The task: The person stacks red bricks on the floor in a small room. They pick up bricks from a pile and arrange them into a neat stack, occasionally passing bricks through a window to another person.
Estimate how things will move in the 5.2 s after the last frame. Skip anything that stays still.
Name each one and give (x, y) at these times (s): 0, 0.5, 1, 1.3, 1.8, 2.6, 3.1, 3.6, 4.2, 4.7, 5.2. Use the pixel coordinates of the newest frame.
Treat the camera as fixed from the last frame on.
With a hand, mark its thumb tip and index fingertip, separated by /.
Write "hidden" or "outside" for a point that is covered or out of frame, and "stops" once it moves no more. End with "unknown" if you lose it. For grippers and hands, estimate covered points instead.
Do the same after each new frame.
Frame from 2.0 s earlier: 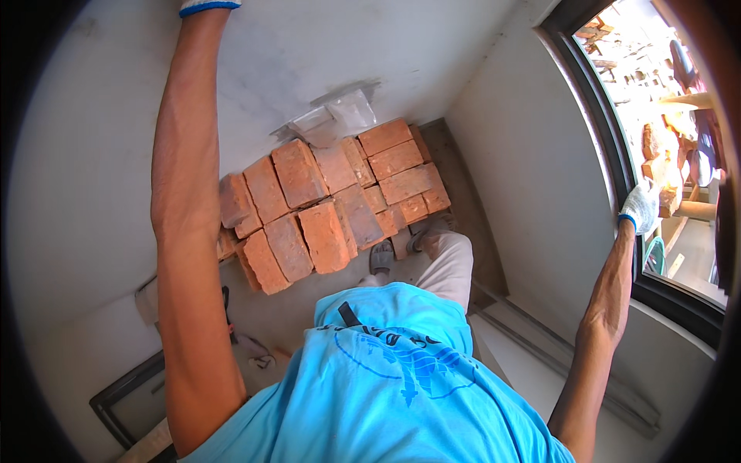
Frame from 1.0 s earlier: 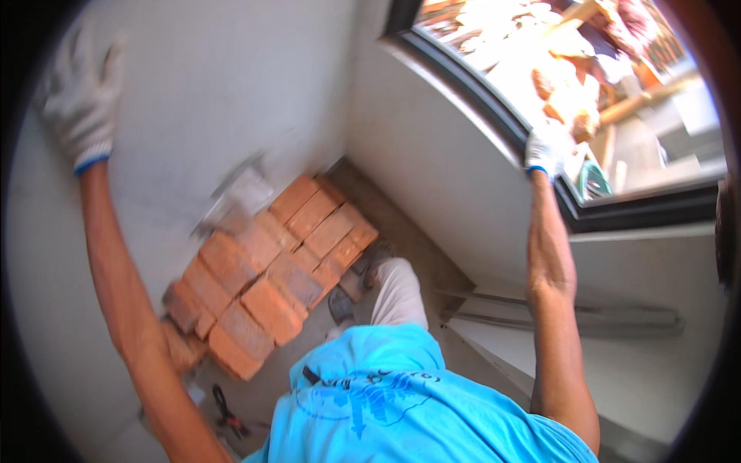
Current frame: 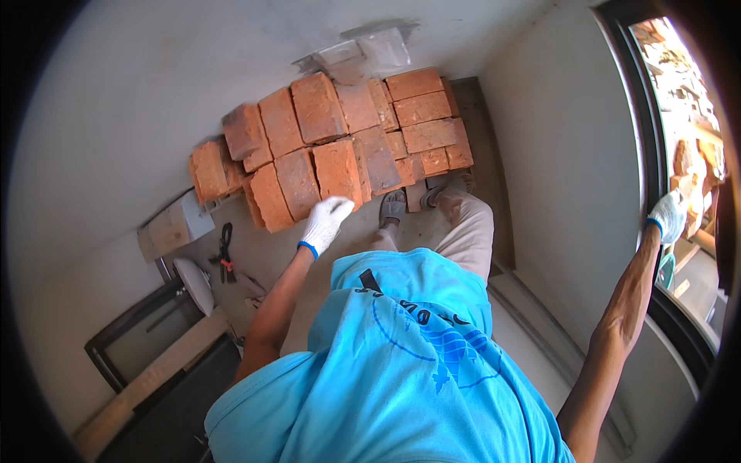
pair of red bricks: (337, 172) (337, 172) (337, 176) (336, 173) (345, 172) (347, 172) (350, 183) (343, 173) (351, 169) (358, 180) (359, 178)
left hand: (349, 202)/(347, 202) (318, 213)/(336, 214) (321, 209)/(340, 197) (320, 207)/(342, 194) (341, 199)/(365, 194) (347, 197)/(361, 195) (361, 214)/(364, 208) (378, 181)/(325, 180) (382, 181)/(330, 172) (361, 193)/(357, 196) (352, 194)/(361, 192)

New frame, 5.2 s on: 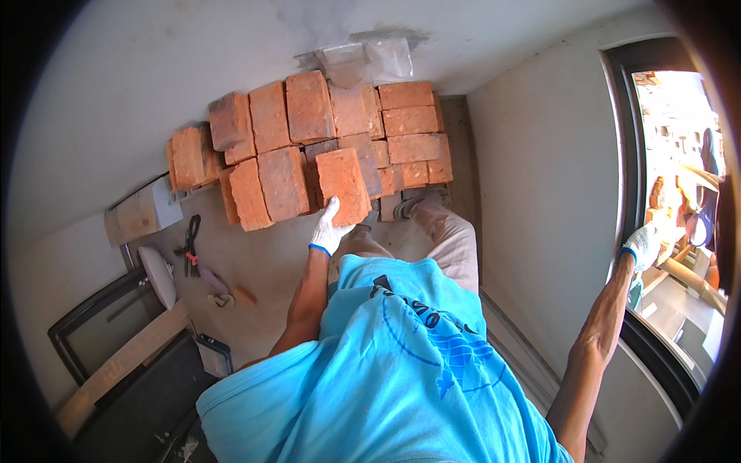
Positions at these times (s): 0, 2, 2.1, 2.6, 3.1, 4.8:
pair of red bricks: (344, 185) (338, 180) (343, 177) (355, 171) (365, 169) (490, 176)
left hand: (332, 198)/(340, 197) (325, 185)/(338, 184) (332, 184)/(343, 183) (343, 182)/(353, 180) (361, 184)/(362, 185) (470, 54)/outside
right hand: (654, 222)/(652, 231) (596, 187)/(604, 178) (491, 175)/(494, 161) (370, 158)/(348, 173) (366, 173)/(359, 172) (527, 224)/(522, 179)

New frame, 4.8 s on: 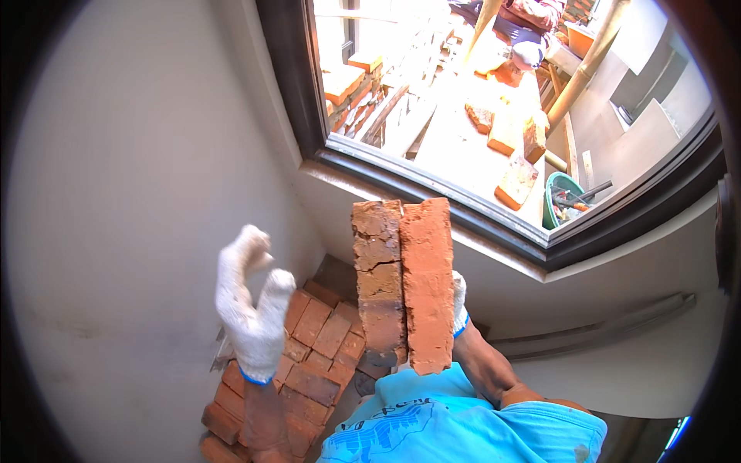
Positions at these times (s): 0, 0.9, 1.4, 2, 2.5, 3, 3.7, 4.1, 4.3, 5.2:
pair of red bricks: (403, 284) (528, 104) (518, 117) (510, 114) (489, 116) (484, 127) stops
left hand: (289, 263)/(247, 223) outside (316, 6)/outside (308, 8)/outside stops
right hand: (455, 278)/(417, 263) (560, 115)/(542, 106) (529, 114)/(535, 112) (495, 127)/(523, 113) (480, 151)/(485, 116) (479, 140)/(494, 114) (496, 151)/(515, 127) (483, 95)/(480, 92) (471, 121)/(463, 106) (459, 321)/(448, 315)

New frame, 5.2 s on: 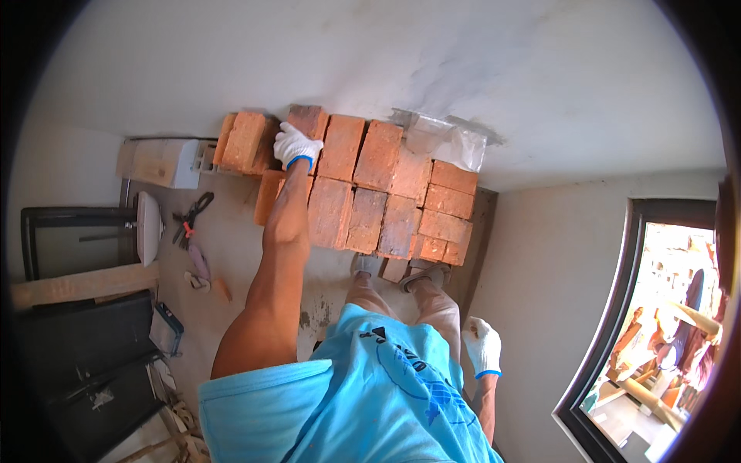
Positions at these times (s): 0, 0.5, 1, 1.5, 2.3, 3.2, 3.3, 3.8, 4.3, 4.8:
broken dark-faced red brick: (304, 125) (360, 182) (540, 288) (632, 351) (623, 317) (631, 331) (631, 331) hidden hidden hidden
left hand: (316, 144)/(279, 128) (350, 202)/(342, 185) (500, 314)/(514, 259) (527, 272)/(537, 246) (341, 261)/(336, 267) (347, 236)/(345, 225) (340, 235)/(340, 223) (332, 240)/(331, 227) (298, 268)/(296, 262) (272, 277)/(268, 272)
right hand: (469, 331)/(472, 319) (439, 295)/(445, 272) (516, 302)/(529, 277) (626, 375)/(631, 359) (617, 316)/(632, 321) (595, 322)/(620, 327) (582, 338)/(611, 346) (581, 350)/(614, 347) (589, 348)/(618, 345) (590, 343)/(618, 342)

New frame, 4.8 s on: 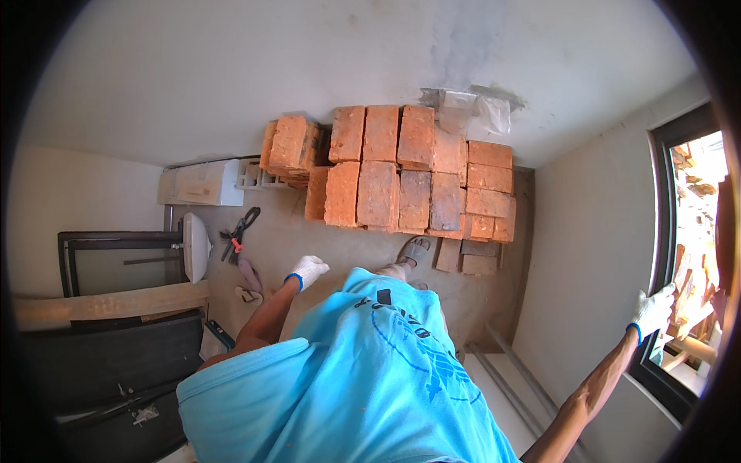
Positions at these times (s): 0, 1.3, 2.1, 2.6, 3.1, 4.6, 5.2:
rough orange brick: (288, 142) (294, 135) (296, 136) (307, 145) (368, 129) (376, 130) (376, 130)
dark scorched brick: hidden hidden hidden (276, 133) (276, 133) (288, 139) (291, 140)
light orange brick: (267, 145) (267, 145) (267, 145) (267, 145) (267, 145) (288, 146) (283, 144)
left hand: (328, 268)/(324, 266) (307, 152)/(276, 139) (310, 152)/(278, 139) (319, 159)/(296, 147) (385, 147)/(353, 130) (290, 159)/(280, 157) (291, 161)/(277, 155)
right hand: (649, 294)/(675, 284) (396, 367)/(401, 364) (389, 368)/(394, 366) (393, 367)/(398, 364) (397, 360)/(403, 357) (312, 159)/(332, 148) (311, 153)/(322, 153)

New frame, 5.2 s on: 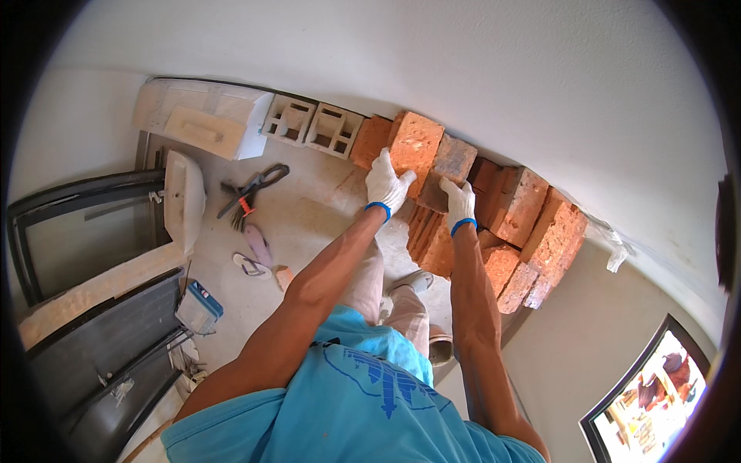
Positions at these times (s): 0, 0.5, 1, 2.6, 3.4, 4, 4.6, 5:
dark scorched brick: (449, 170) (448, 171) (449, 170) (533, 300) (526, 288) stops
light orange brick: (415, 150) (415, 149) (413, 149) (409, 145) (406, 150) (425, 150) (422, 147) (478, 218)
left hand: (412, 174)/(386, 149) (412, 175)/(386, 149) (410, 174)/(383, 149) (400, 160)/(367, 136) (377, 147)/(372, 143) (427, 178)/(380, 139) (425, 174)/(382, 142) (458, 243)/(435, 205)
right hand: (445, 178)/(449, 175) (444, 180)/(448, 175) (447, 183)/(450, 182) (525, 310)/(530, 305) (514, 292)/(527, 278) (437, 187)/(465, 174) (432, 201)/(449, 188) (464, 210)/(447, 196)

